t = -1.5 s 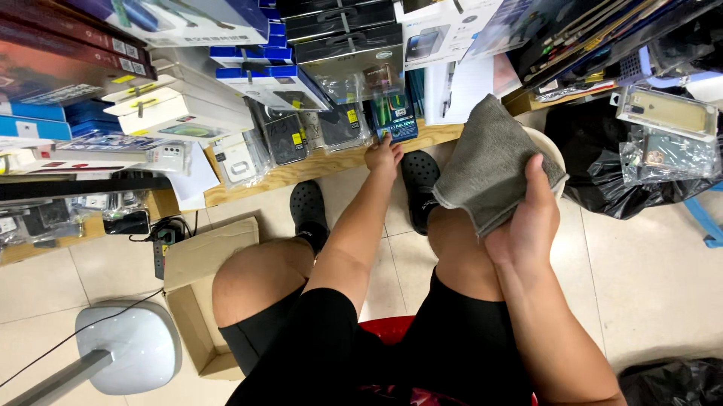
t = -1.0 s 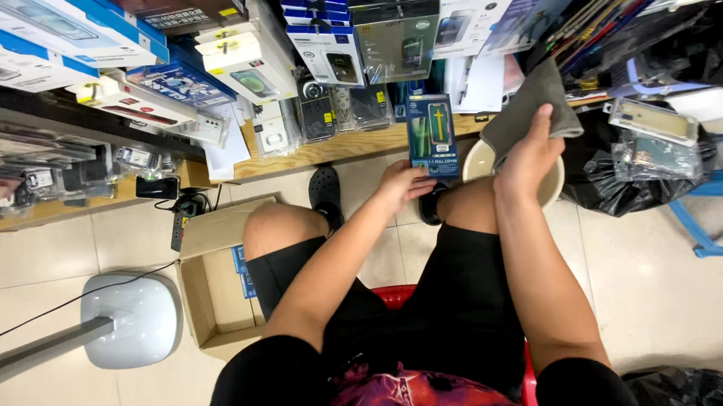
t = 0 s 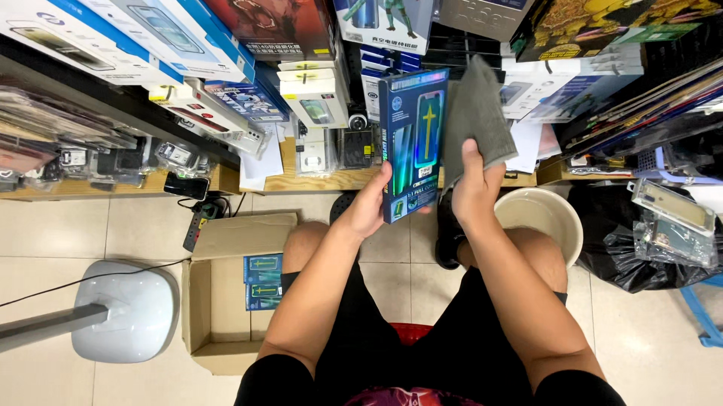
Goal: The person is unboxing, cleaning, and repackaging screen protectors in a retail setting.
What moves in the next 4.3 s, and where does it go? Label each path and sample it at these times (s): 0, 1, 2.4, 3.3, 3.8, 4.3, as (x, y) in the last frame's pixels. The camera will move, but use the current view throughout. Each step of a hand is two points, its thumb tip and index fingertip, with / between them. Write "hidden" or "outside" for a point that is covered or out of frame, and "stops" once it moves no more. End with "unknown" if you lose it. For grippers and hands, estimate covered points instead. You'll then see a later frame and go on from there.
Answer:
blue screen protector box: (413, 143) (419, 185) (398, 196) (395, 182) (323, 137) (389, 195)
gray cleaning cloth: (477, 122) (460, 133) (429, 158) (394, 182) (363, 225) (409, 165)
left hand: (386, 162)/(427, 159) (410, 189)/(441, 183) (386, 175)/(403, 151) (362, 157)/(402, 146) (275, 136)/(299, 114) (379, 158)/(399, 144)
right hand: (471, 141)/(476, 122) (422, 185)/(440, 131) (406, 207)/(412, 159) (370, 232)/(359, 192) (373, 250)/(342, 236) (407, 221)/(392, 167)

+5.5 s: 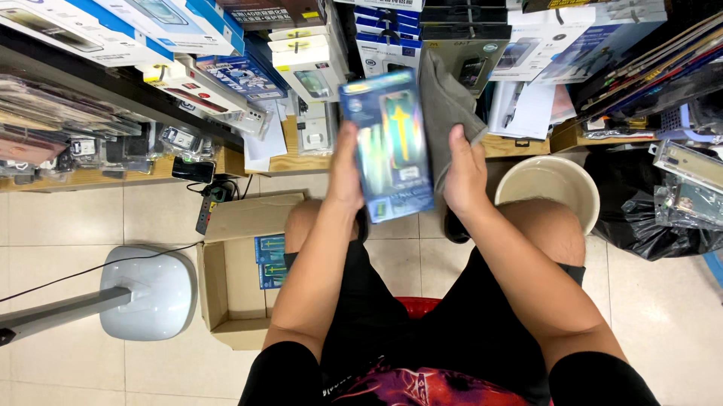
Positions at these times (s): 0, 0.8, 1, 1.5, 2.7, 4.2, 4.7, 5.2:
blue screen protector box: (387, 145) (330, 119) (401, 150) (376, 141) (409, 187) (316, 123) (402, 183) (333, 139)
gray cleaning cloth: (450, 111) (408, 176) (451, 123) (427, 136) (433, 130) (361, 199) (413, 133) (369, 189)
left hand: (358, 116)/(369, 105) (284, 105)/(309, 90) (378, 138)/(380, 112) (331, 137)/(346, 110) (405, 142)/(424, 139) (284, 96)/(276, 86) (394, 139)/(374, 106) (319, 114)/(295, 96)
right hand: (469, 133)/(458, 135) (415, 172)/(416, 198) (444, 134)/(423, 135) (418, 144)/(408, 170) (426, 181)/(410, 139) (366, 224)/(360, 198) (417, 155)/(411, 119) (373, 204)/(361, 172)

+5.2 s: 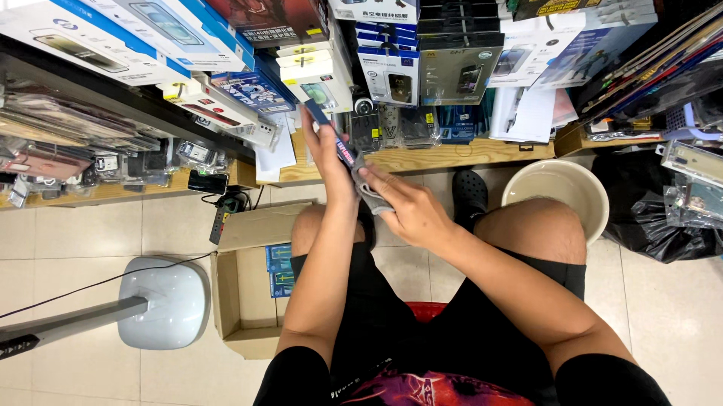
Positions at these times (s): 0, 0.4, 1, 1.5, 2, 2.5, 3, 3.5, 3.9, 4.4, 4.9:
blue screen protector box: (337, 144) (313, 148) (409, 191) (419, 192) (414, 178) (426, 172) (430, 172) (400, 191) (337, 141) (333, 143) (347, 156)
gray cleaning cloth: (371, 189) (370, 197) (434, 137) (438, 137) (441, 148) (459, 136) (448, 124) (408, 142) (364, 193) (403, 156) (419, 153)
left hand: (323, 120)/(300, 106) (274, 121)/(299, 116) (412, 202)/(422, 147) (422, 222)/(428, 158) (426, 200)/(421, 137) (435, 218)/(432, 143) (436, 221)/(435, 145) (376, 144)/(400, 133) (291, 128)/(348, 98) (284, 134)/(317, 109) (309, 189)/(299, 129)
right hand: (375, 203)/(363, 173) (372, 211)/(359, 201) (444, 182)/(425, 137) (449, 174)/(429, 143) (450, 187)/(427, 156) (485, 113)/(461, 121) (462, 128)/(454, 146) (393, 183)/(379, 143) (372, 228)/(338, 215) (404, 184)/(403, 172) (435, 152)/(422, 147)

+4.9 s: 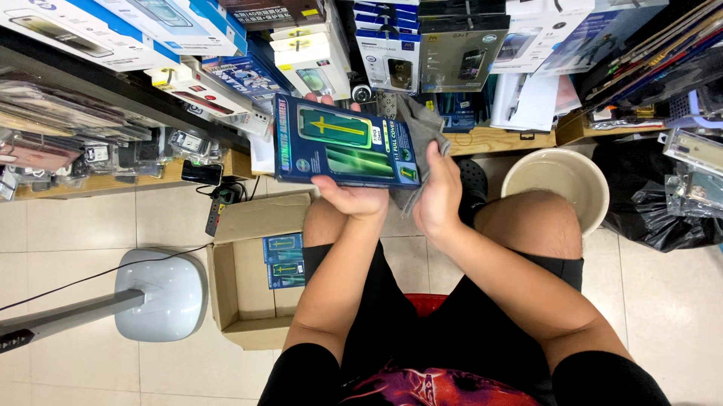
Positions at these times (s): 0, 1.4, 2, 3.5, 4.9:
blue screen protector box: (346, 143) (329, 132) (370, 109) (405, 153) (357, 125)
gray cleaning cloth: (420, 141) (408, 164) (419, 130) (392, 160) (368, 181)
left hand: (306, 178)/(295, 115) (287, 155)/(281, 117) (339, 101)/(361, 99) (373, 139)/(408, 120) (313, 125)/(366, 109)
right hand: (436, 140)/(423, 134) (413, 139)/(400, 143) (406, 162)/(410, 144) (369, 214)/(366, 150) (354, 224)/(338, 180)

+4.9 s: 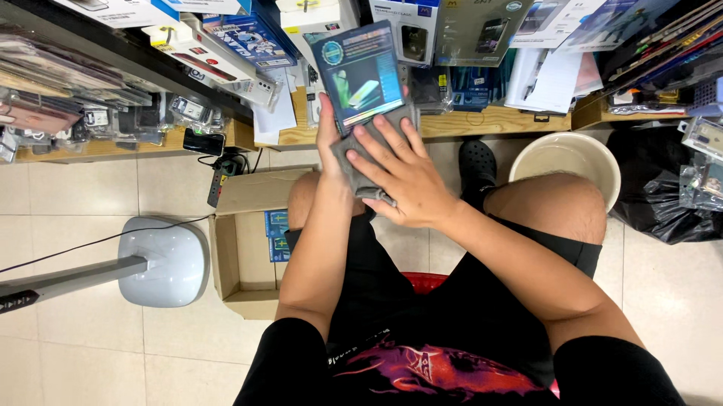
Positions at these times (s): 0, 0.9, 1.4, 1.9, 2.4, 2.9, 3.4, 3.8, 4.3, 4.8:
blue screen protector box: (366, 96) (319, 96) (371, 127) (351, 102) (432, 150) (434, 156) (355, 109) (354, 110) (417, 159) (342, 101)
gray cleaning cloth: (375, 156) (403, 163) (426, 138) (423, 144) (461, 128) (476, 114) (412, 137) (441, 124) (425, 96) (359, 172)
left hand: (320, 94)/(377, 79) (288, 130)/(290, 71) (362, 160)/(330, 112) (361, 152)/(328, 88) (427, 187)/(447, 128) (399, 143)/(419, 101) (305, 100)/(331, 82) (302, 87)/(348, 61) (396, 100)/(424, 100) (298, 80)/(341, 59)
right hand: (359, 201)/(344, 154) (420, 150)/(404, 146) (437, 125)/(415, 124) (442, 128)/(426, 126) (477, 159)/(453, 114) (485, 111)/(484, 55) (391, 153)/(409, 103) (459, 100)/(450, 98) (407, 147)/(394, 98) (369, 212)/(343, 186)

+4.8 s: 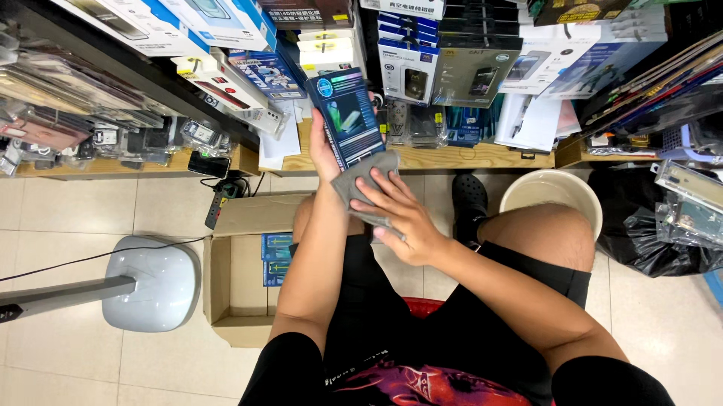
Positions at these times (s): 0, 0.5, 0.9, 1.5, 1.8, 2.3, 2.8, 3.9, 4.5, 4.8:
blue screen protector box: (351, 130) (413, 166) (381, 139) (330, 130) (343, 138) (332, 137) (411, 176) (334, 137) (331, 135) (340, 133)
gray cleaning cloth: (367, 192) (439, 141) (404, 156) (411, 176) (399, 158) (404, 165) (434, 146) (411, 129) (419, 126) (435, 128)
left hand: (314, 109)/(352, 94) (420, 148)/(402, 108) (382, 121)/(349, 93) (293, 107)/(304, 106) (308, 120)/(335, 122) (283, 122)/(320, 88) (418, 193)/(424, 137) (293, 130)/(324, 88) (291, 127)/(326, 86) (300, 123)/(340, 81)
right hand: (374, 229)/(352, 205) (439, 159)/(432, 126) (403, 179)/(398, 149) (426, 166)/(419, 172) (404, 182)/(400, 150) (417, 157)/(410, 160) (447, 204)/(428, 162) (437, 124)/(432, 121) (434, 115)/(445, 110) (457, 130)/(466, 126)

